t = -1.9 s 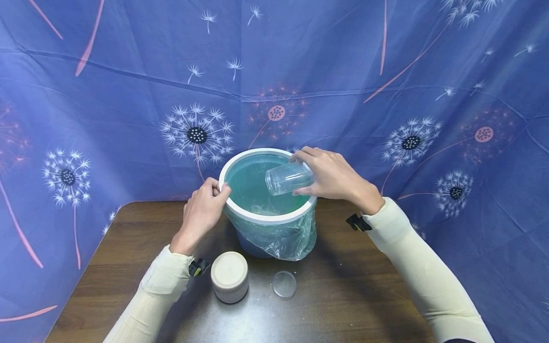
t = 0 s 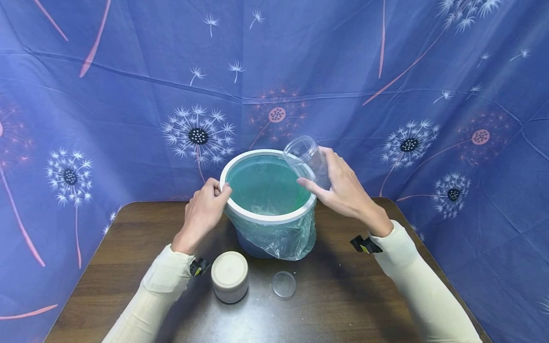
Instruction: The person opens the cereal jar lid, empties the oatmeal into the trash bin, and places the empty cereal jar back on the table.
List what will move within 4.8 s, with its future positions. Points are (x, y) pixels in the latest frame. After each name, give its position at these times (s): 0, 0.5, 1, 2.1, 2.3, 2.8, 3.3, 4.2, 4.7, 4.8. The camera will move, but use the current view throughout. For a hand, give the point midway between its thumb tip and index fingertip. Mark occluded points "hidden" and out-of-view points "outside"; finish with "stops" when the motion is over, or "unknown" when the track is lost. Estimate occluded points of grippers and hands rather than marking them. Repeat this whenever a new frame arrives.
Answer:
clear plastic cereal jar: (309, 163) (326, 171) (339, 185) (341, 211) (340, 216) (338, 227) (329, 245) (324, 259) (323, 265) (323, 265)
right hand: (311, 165) (326, 173) (337, 187) (340, 212) (338, 217) (337, 229) (327, 246) (322, 261) (321, 267) (321, 267)

